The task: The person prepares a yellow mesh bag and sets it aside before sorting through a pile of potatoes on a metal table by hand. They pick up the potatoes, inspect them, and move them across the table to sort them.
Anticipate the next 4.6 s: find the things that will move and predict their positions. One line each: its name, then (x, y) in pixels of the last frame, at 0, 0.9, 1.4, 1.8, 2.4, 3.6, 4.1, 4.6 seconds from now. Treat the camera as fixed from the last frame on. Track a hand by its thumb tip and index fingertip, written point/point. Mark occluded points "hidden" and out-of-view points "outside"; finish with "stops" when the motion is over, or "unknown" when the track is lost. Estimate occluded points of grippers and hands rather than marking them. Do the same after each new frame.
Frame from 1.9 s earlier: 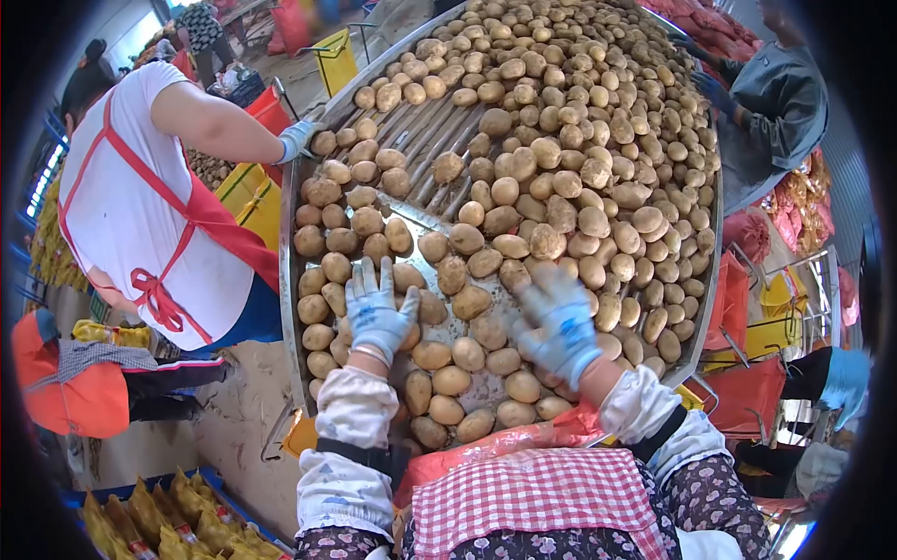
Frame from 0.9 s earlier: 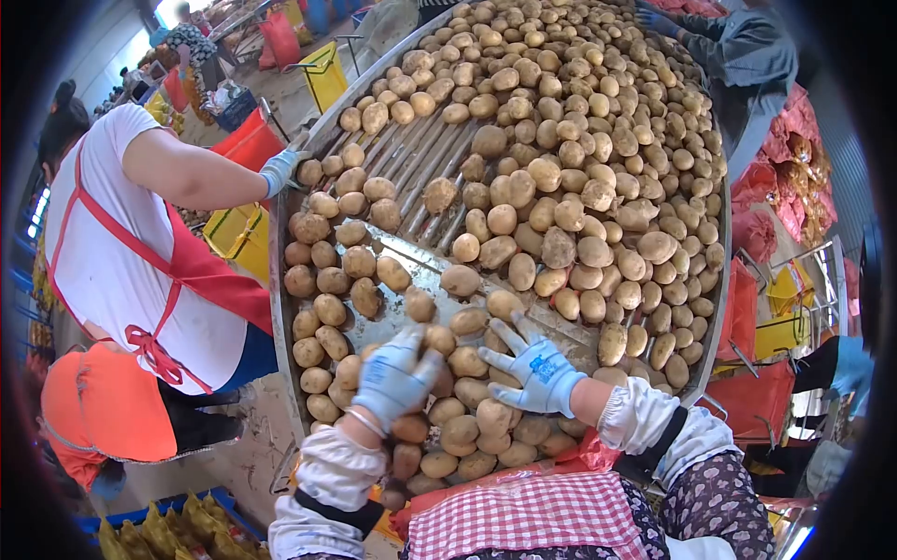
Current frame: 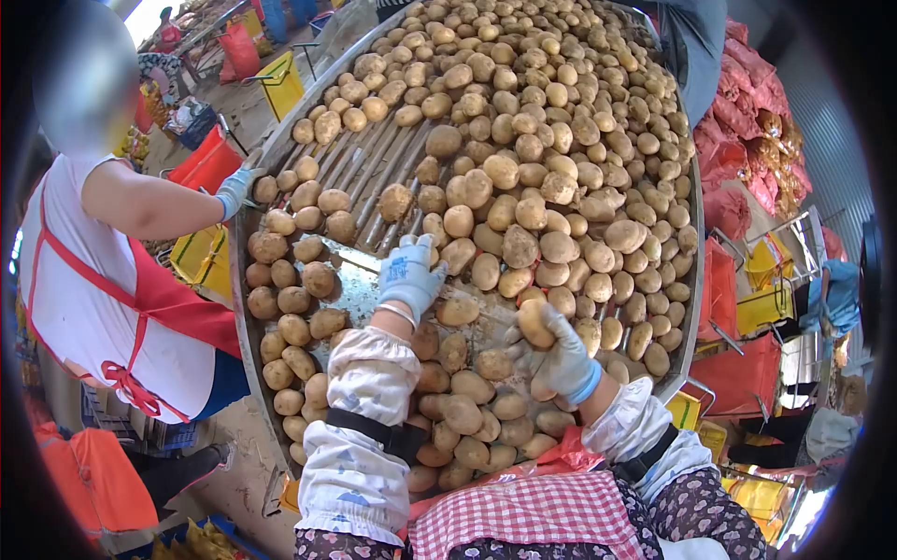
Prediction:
first handful of potatoes: (537, 323) (544, 349) (548, 364) (564, 364) (607, 376) (752, 306) hidden hidden
left hand: (442, 265)/(430, 241) (369, 350)/(410, 335) (517, 390)/(499, 336) (432, 380)/(396, 333) (479, 446)/(465, 408) (499, 422)/(483, 383) (455, 442)/(420, 403) (475, 436)/(448, 396)
right hand: (547, 312)/(519, 316) (534, 321)/(533, 302) (569, 312)/(517, 321) (605, 334)/(559, 331) (648, 347)/(601, 342) (762, 302)/(751, 299) (590, 379)/(591, 344) (531, 416)/(520, 396)

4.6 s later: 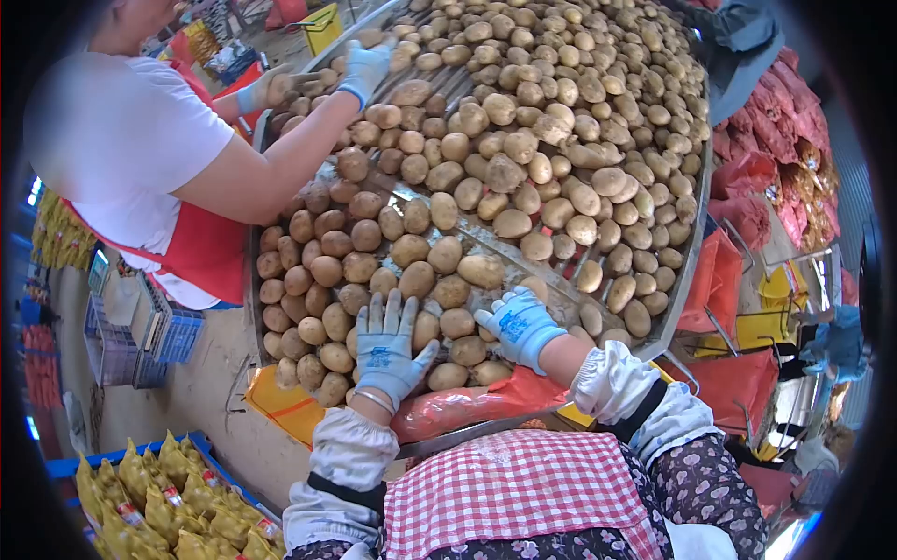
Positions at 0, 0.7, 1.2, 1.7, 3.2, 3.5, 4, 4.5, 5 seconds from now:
second handful of potatoes: hidden hidden hidden hidden hidden hidden (590, 200) (631, 254) (671, 301)
left hand: (432, 344)/(412, 295) (349, 379)/(324, 340) (403, 310)/(382, 268) (355, 366)/(341, 335) (506, 268)/(506, 233) (503, 192)/(499, 155) (462, 270)/(467, 243) (557, 236)/(558, 211) (523, 246)/(522, 205)
right hand: (494, 340)/(485, 316) (501, 316)/(499, 285) (463, 329)/(461, 310) (481, 301)/(479, 281) (533, 167)/(555, 163) (515, 190)/(540, 176) (617, 178)/(581, 178) (662, 236)/(630, 225) (702, 293)/(681, 273)

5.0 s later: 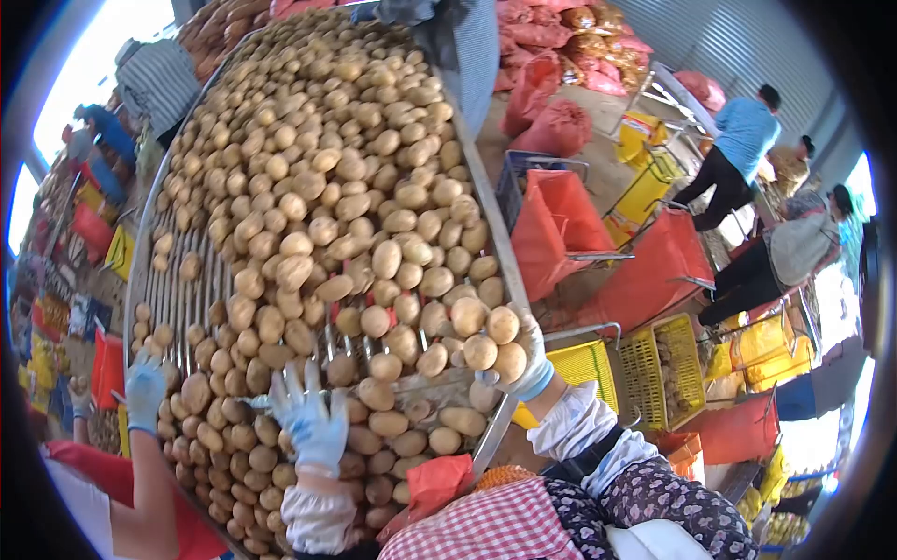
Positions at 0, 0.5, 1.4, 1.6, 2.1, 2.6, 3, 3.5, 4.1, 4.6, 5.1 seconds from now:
pair of tan potatoes: hidden hidden hidden hidden (342, 378) (367, 379) (488, 338) hidden hidden hidden hidden
left hand: (336, 396)/(308, 368) (325, 422)/(292, 401) (304, 482)/(282, 467) (311, 400)/(294, 371) (299, 375)/(290, 347) (320, 472)/(286, 450) (321, 478)/(291, 458) (313, 516)/(271, 504) (322, 551)/(283, 536) (342, 554)/(290, 534) (327, 554)/(286, 540)
right hand: (517, 301)/(477, 307) (553, 197)/(544, 203) (342, 366)/(343, 354) (343, 336)/(340, 305) (342, 335)/(316, 368) (368, 336)/(340, 366) (506, 291)/(481, 321) (412, 371)/(400, 332) (365, 507)/(315, 495) (368, 514)/(323, 503) (340, 509)/(323, 501)

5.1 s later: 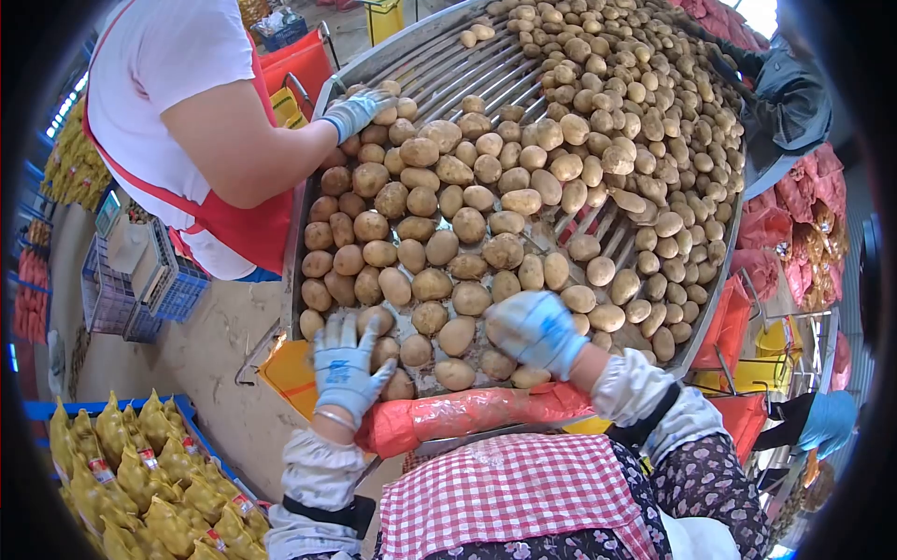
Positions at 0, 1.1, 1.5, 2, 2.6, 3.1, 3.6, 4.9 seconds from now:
muddy oval potato: hidden hidden hidden hidden (434, 323) (482, 288) (488, 291) hidden
muddy round potato: (503, 251) (503, 251) (503, 251) (504, 280) (516, 286) (525, 276) (529, 283) hidden
left hand: (395, 366)/(374, 319) (409, 337)/(400, 301) (408, 353)/(392, 317) (449, 364)/(449, 325) (457, 344)/(445, 298) (458, 268)/(483, 255) (463, 272)/(494, 262) (392, 314)/(378, 283)
right hand: (497, 339)/(492, 319) (508, 354)/(516, 340) (496, 334)/(504, 326) (494, 305)/(507, 268) (509, 292)/(505, 280) (515, 289)/(527, 254) (545, 265)/(520, 270) (458, 327)/(444, 279)

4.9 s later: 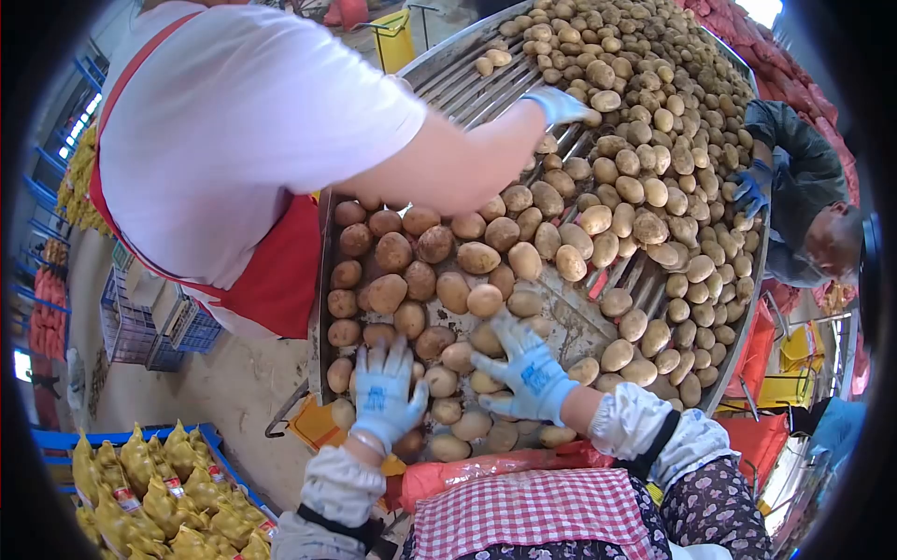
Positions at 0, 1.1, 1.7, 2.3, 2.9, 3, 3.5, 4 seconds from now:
smooth brown potato: hidden hidden (566, 358) (656, 336) hidden hidden hidden hidden
left hand: (423, 384)/(407, 353) (390, 316)/(375, 287) (448, 386)/(440, 351) (524, 331)/(520, 281) (486, 424)/(498, 387) (464, 418)/(472, 384) (494, 417)/(490, 371) (571, 426)/(591, 386)
right hand: (490, 397)/(475, 353) (512, 397)/(497, 370) (580, 333)/(548, 327) (656, 337)/(648, 325) (666, 363)/(668, 362) (655, 386)/(665, 384) (616, 407)/(633, 393) (683, 380)/(658, 371)

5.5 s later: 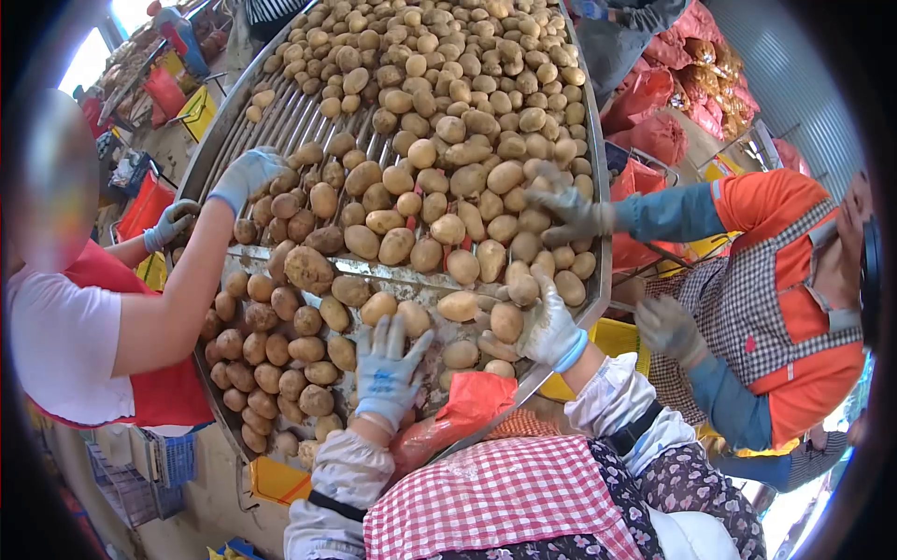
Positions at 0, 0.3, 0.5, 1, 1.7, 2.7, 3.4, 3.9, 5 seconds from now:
small handful of brown potatoes: (513, 309) (521, 303) (526, 298) (538, 287) hidden hidden hidden hidden hidden
left hand: (420, 366)/(424, 330) (378, 358)/(367, 334) (429, 300)/(419, 260) (361, 370)/(338, 334) (343, 370)/(311, 343) (294, 277)/(293, 262) (346, 395)/(312, 365) (360, 282)/(348, 257) (443, 297)/(441, 248)
right hand: (543, 263)/(495, 285) (551, 285)/(560, 290) (482, 335)/(507, 326) (568, 252)/(536, 265) (570, 248)/(569, 223) (623, 122)/(606, 129) (430, 369)/(408, 340) (430, 325)/(420, 286) (445, 245)/(420, 234)

